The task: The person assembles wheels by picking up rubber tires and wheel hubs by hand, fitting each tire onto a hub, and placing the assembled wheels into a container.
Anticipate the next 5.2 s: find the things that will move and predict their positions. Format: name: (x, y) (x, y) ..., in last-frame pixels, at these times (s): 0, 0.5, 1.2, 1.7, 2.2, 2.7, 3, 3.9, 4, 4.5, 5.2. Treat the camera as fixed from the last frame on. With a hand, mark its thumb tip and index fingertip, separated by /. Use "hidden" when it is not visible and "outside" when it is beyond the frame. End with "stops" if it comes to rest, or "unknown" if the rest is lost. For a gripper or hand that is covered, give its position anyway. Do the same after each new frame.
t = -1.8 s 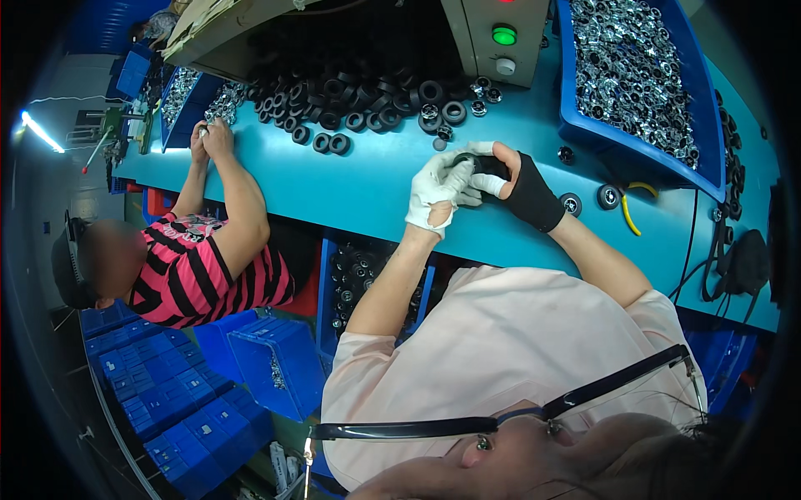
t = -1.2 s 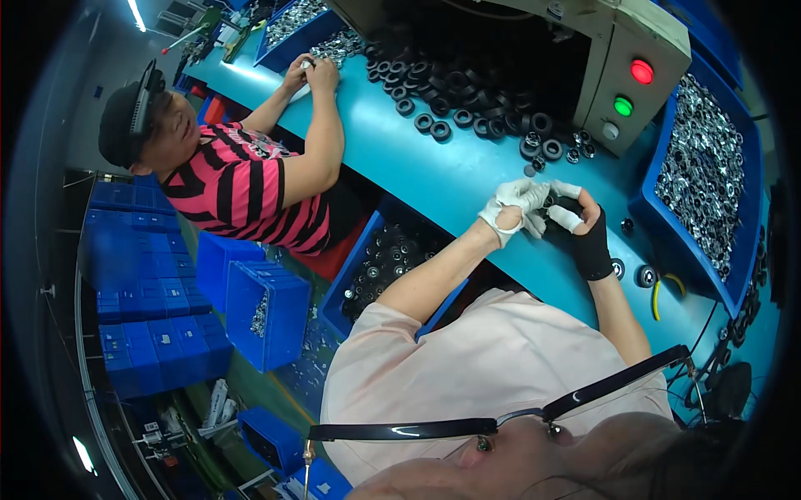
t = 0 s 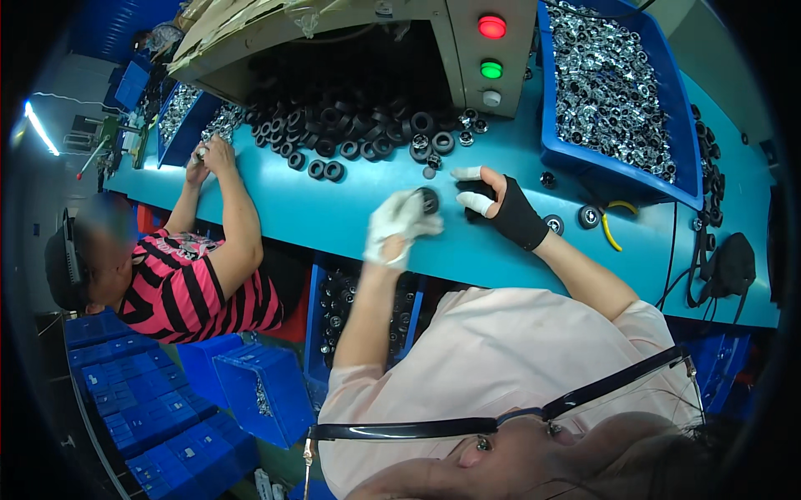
black rubber tire: hidden hidden hidden hidden hidden hidden (445, 156) (428, 187) (428, 192) (444, 187) (435, 183)
chrome wheel hub: (466, 137) hidden hidden hidden hidden hidden hidden (467, 181) (457, 192) (461, 190) (464, 183)
left hand: (415, 198)/(426, 201) (354, 276)/(361, 282) (451, 36)/(447, 30) (461, 42)/(456, 36) (457, 39)/(450, 32) (429, 46)/(423, 32) (436, 152)/(441, 136) (419, 189)/(419, 173) (426, 194)/(427, 173) (433, 186)/(441, 171) (417, 183)/(432, 175)
right hand: (464, 199)/(458, 180) (478, 154)/(473, 141) (485, 208)/(464, 187) (480, 199)/(464, 180) (474, 197)/(459, 179) (474, 190)/(461, 166) (477, 182)/(468, 156) (469, 194)/(463, 165) (459, 208)/(452, 181) (463, 205)/(457, 178) (465, 200)/(462, 172)

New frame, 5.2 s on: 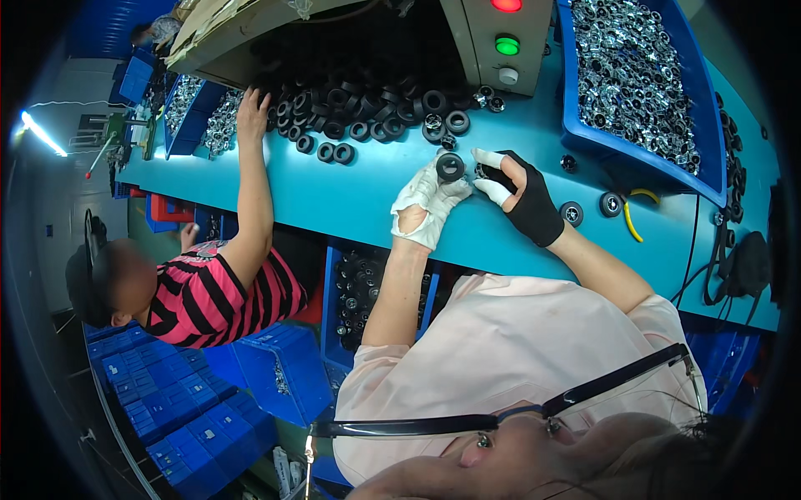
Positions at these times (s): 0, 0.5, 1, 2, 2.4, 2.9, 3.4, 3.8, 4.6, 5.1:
black rubber tire: (451, 167) (453, 166) (471, 170) (495, 181) (491, 174) (496, 177) (483, 189) (483, 170) (483, 172) (475, 164)
left hand: (431, 169)/(447, 159) (435, 167)/(449, 157) (457, 170)/(466, 157) (500, 183)/(493, 175) (488, 179)/(486, 166) (494, 181)/(487, 170) (487, 190)/(479, 183) (467, 168)/(467, 154) (486, 172)/(480, 173) (483, 162)/(477, 165)
right hand: (482, 186)/(478, 157) (478, 189)/(477, 159) (479, 187)/(486, 170) (489, 190)/(508, 179) (489, 188)/(491, 169) (494, 187)/(500, 176) (492, 198)/(488, 185) (477, 184)/(478, 165) (485, 192)/(481, 163) (488, 191)/(480, 161)

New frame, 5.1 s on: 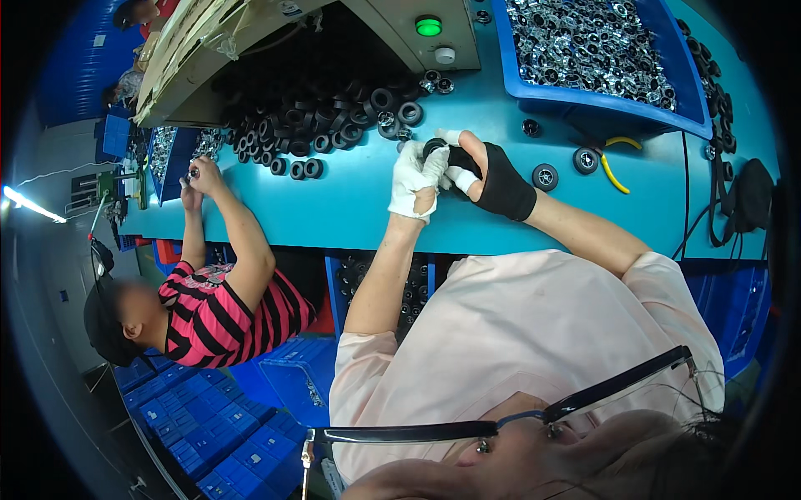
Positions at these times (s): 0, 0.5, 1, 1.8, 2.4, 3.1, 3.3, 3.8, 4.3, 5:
black rubber tire: (436, 151) (434, 149) (435, 149) (437, 161) (440, 156) (412, 172) hidden hidden hidden hidden
chrome wheel hub: hidden (434, 149) (436, 149) (438, 153) (440, 156) (413, 172) hidden hidden hidden hidden
left hand: (443, 147)/(440, 152) (414, 146)/(433, 146) (428, 144)/(433, 143) (453, 159)/(440, 156) (424, 147)/(443, 148) (399, 166)/(412, 169) (358, 265)/(362, 272) (354, 146)/(355, 131) (358, 10)/(353, 3) (346, 27)/(356, 27)
right hand: (454, 175)/(440, 147) (447, 157)/(440, 138) (449, 155)/(438, 136) (452, 170)/(439, 140) (450, 160)/(440, 137) (449, 152)/(443, 130) (455, 113)/(449, 87) (447, 101)/(450, 85) (451, 159)/(442, 147) (447, 148)/(441, 125)

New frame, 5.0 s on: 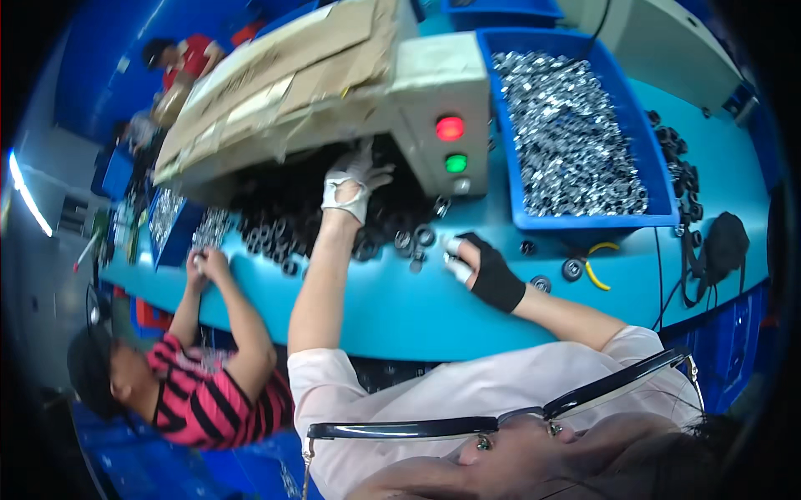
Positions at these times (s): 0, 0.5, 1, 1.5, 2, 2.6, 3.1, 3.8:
black rubber tire: hidden (417, 267) (416, 269) (428, 268) (439, 272) (439, 277) (443, 273) (442, 268)
left hand: (364, 145)/(371, 144) (396, 264)/(409, 259) (397, 265)/(408, 258) (411, 266)/(421, 255) (443, 278)/(433, 259) (440, 281)/(436, 271) (427, 276)/(434, 265) (428, 276)/(431, 264)
right hand: (450, 265)/(445, 245) (446, 278)/(437, 255) (444, 278)/(437, 254) (442, 284)/(433, 258) (449, 286)/(437, 256) (442, 295)/(451, 277) (442, 279)/(441, 269) (442, 280)/(439, 265)

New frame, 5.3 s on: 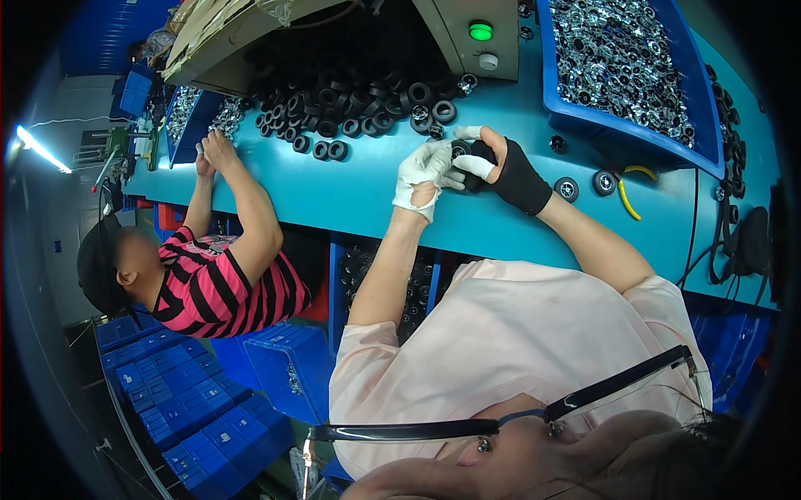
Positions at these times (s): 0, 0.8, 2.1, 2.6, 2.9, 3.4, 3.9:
chrome wheel hub: (467, 84) (467, 84) hidden hidden hidden hidden (471, 128)
left hand: (442, 146)/(453, 146) (453, 164)/(421, 120) (363, 198)/(374, 185) outside outside outside (439, 140)/(434, 117)
right hand: (461, 162)/(458, 140) (464, 160)/(454, 130) (470, 113)/(467, 98) (492, 162)/(472, 140) (492, 164)/(479, 143) (489, 158)/(477, 137) (469, 143)/(470, 117)

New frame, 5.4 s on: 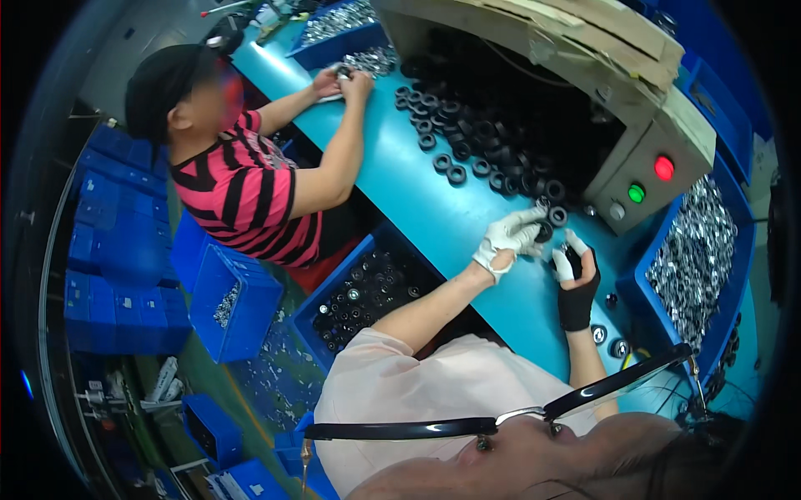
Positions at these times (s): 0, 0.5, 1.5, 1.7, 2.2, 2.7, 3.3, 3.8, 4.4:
black rubber tire: (541, 231) (535, 228) (522, 227) (524, 227) (534, 238) (540, 242) (548, 247) (550, 253) (548, 260)
left hand: (535, 230)/(541, 215) (531, 230)/(531, 212) (506, 210)/(530, 221) (511, 213)/(534, 223) (524, 259)/(538, 215) (550, 254)/(552, 237) (554, 258)/(555, 237) (554, 262)/(559, 240) (554, 268)/(559, 251)
right hand: (558, 257)/(567, 236) (553, 254)/(566, 234) (548, 256)/(558, 233) (549, 255)/(559, 232) (546, 257)/(554, 237) (546, 264)/(556, 238) (550, 264)/(559, 233) (549, 265)/(559, 238) (549, 267)/(560, 258)

